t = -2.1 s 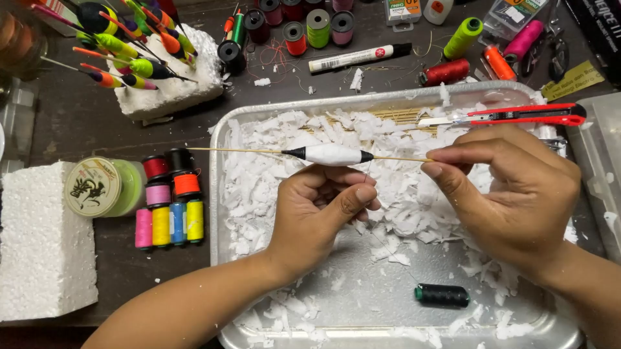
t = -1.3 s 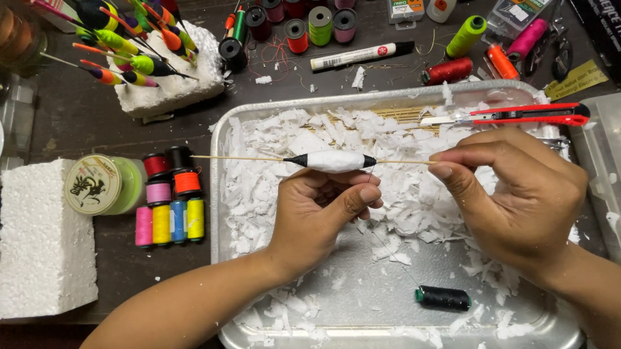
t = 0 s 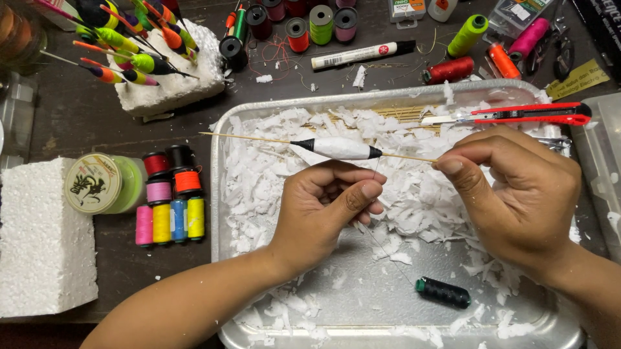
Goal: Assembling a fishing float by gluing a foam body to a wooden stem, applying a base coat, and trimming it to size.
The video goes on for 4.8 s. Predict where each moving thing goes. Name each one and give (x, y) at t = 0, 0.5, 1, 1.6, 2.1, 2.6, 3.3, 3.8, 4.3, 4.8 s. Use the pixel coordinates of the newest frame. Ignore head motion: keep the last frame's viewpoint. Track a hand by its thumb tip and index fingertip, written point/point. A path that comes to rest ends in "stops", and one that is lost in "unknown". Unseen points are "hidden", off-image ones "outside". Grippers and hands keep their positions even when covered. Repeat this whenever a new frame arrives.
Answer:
white foam float on wooden stem: (338, 148) (337, 153) (334, 171) (334, 180) (329, 179) (314, 146) (327, 139) (326, 140) (326, 150) (322, 156)
left hand: (374, 188)/(381, 182) (374, 184)/(379, 179) (374, 190)/(376, 179) (378, 191)/(382, 166) (374, 196)/(373, 189) (359, 171)/(355, 165) (366, 183)/(374, 174) (363, 176)/(368, 167) stops
right hand: (444, 153)/(448, 166) (449, 158)/(441, 176) (443, 155)/(437, 202) (436, 162)/(436, 207) (423, 178)/(430, 230) (405, 196)/(411, 185) (423, 166)/(433, 161) (429, 167)/(435, 167) (436, 169)/(435, 178) (434, 167)/(426, 189)

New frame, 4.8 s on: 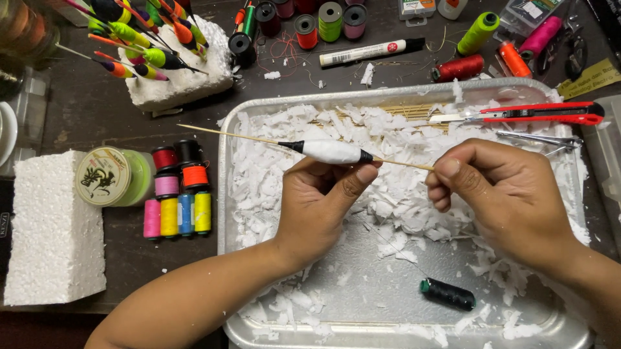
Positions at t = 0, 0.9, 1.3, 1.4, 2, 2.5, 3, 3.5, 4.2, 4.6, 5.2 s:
white foam float on wooden stem: (328, 151) (323, 143) (322, 138) (323, 136) (334, 133) (337, 134) (333, 138) (331, 149) (331, 149) (331, 150) (329, 141)
black thread spool with green core: (447, 294) (444, 305) (443, 315) stops
left hand: (371, 173)/(370, 162) (366, 168)/(366, 157) (362, 161)/(362, 153) (361, 162)/(362, 154) (364, 172)/(370, 167) (366, 173)/(371, 168) (366, 169)/(368, 170) (369, 172)/(365, 165) (369, 173)/(365, 164) (371, 171)/(372, 164) (368, 165)/(373, 157)
right hand: (440, 164)/(432, 186) (422, 183)/(409, 187) (404, 198)/(414, 175) (402, 192)/(412, 180) (423, 167)/(434, 163) (427, 166)/(438, 163) (432, 167)/(438, 168) (431, 168)/(429, 189) (431, 167)/(427, 190) (429, 170)/(424, 194) (409, 190)/(411, 178)

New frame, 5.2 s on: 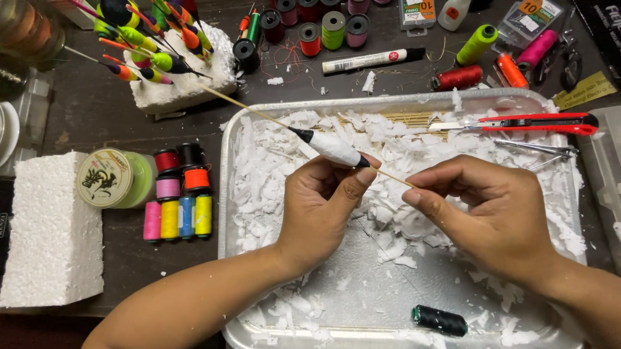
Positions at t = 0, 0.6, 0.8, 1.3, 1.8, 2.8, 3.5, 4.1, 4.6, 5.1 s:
white foam float on wooden stem: (332, 147) (344, 150) (343, 149) (340, 154) (337, 158) (341, 156) (342, 152) (341, 156) (342, 153) (337, 141)
black thread spool with green core: (439, 321) (439, 321) (439, 321) (439, 321) (439, 321) (439, 321) (434, 318) (432, 315) (431, 315) (427, 310)
left hand: (370, 172)/(375, 164) (375, 179)/(377, 167) (375, 179)/(375, 168) (376, 179)/(373, 170) (377, 180)/(373, 174) (377, 180)/(376, 172) (379, 178)/(378, 171) (377, 178)/(374, 174) (379, 181)/(378, 172) (369, 174)/(372, 169)
right hand: (410, 198)/(412, 185) (428, 165)/(439, 164) (428, 166)/(439, 164) (429, 170)/(436, 173) (432, 172)/(429, 185) (437, 170)/(429, 187) (433, 169)/(426, 206) (434, 167)/(432, 211) (422, 180)/(439, 228) (401, 217)/(403, 196)

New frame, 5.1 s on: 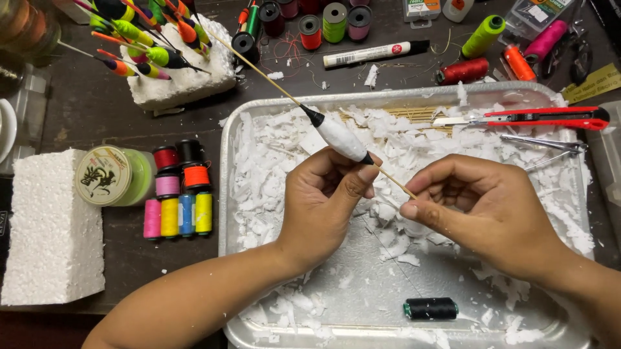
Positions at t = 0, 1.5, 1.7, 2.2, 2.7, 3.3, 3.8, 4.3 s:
black thread spool with green core: (431, 309) (426, 304) (426, 304) (426, 304) (426, 304) (426, 304) (426, 304) (419, 297)
right hand: (404, 215)/(407, 193) (434, 176)/(435, 180) (434, 175)/(434, 187) (431, 174)/(432, 197) (433, 175)/(428, 200) (427, 180)/(428, 222) (416, 204)/(392, 195) (418, 189)/(421, 189)

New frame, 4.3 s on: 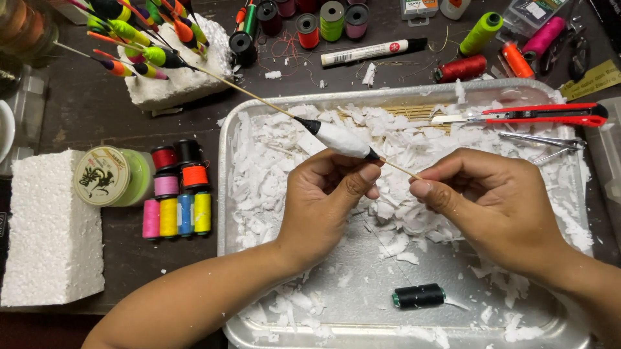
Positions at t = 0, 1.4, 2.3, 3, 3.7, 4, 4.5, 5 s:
black thread spool with green core: (418, 296) (415, 292) (410, 288) (407, 283) stops
left hand: (373, 171)/(373, 163) (376, 170)/(380, 168) (376, 171)/(380, 168) (378, 180)/(384, 173) (377, 176)/(379, 165) (377, 175)/(381, 167) (380, 175)/(381, 167) (379, 175)/(380, 173)
right hand: (417, 188)/(420, 187) (423, 179)/(421, 191) (430, 175)/(428, 218) (418, 196)/(416, 242) (418, 190)/(419, 186) (421, 187)/(422, 182) (424, 183)/(423, 184) (425, 177)/(423, 202)

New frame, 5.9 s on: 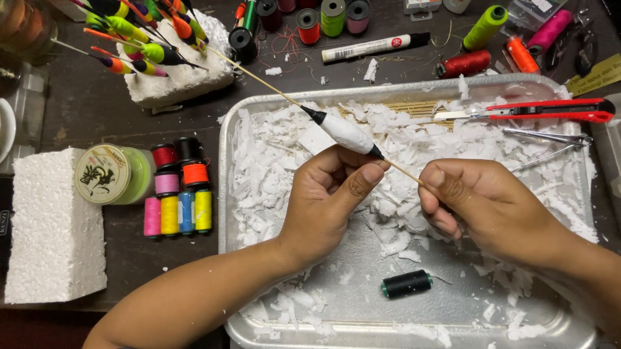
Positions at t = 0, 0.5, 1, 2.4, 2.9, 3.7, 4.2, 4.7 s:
white foam float on wooden stem: (344, 133) (340, 144) (343, 143) (339, 151) (338, 144) (338, 149) stops
black thread spool with green core: (406, 284) (414, 303) (411, 293) (409, 294) stops
right hand: (428, 172)/(429, 213) (425, 176)/(430, 219) (417, 192)/(397, 199) (426, 179)/(419, 207) (412, 198)/(415, 189) (425, 181)/(419, 204) (422, 188)/(426, 192) (430, 180)/(423, 205)

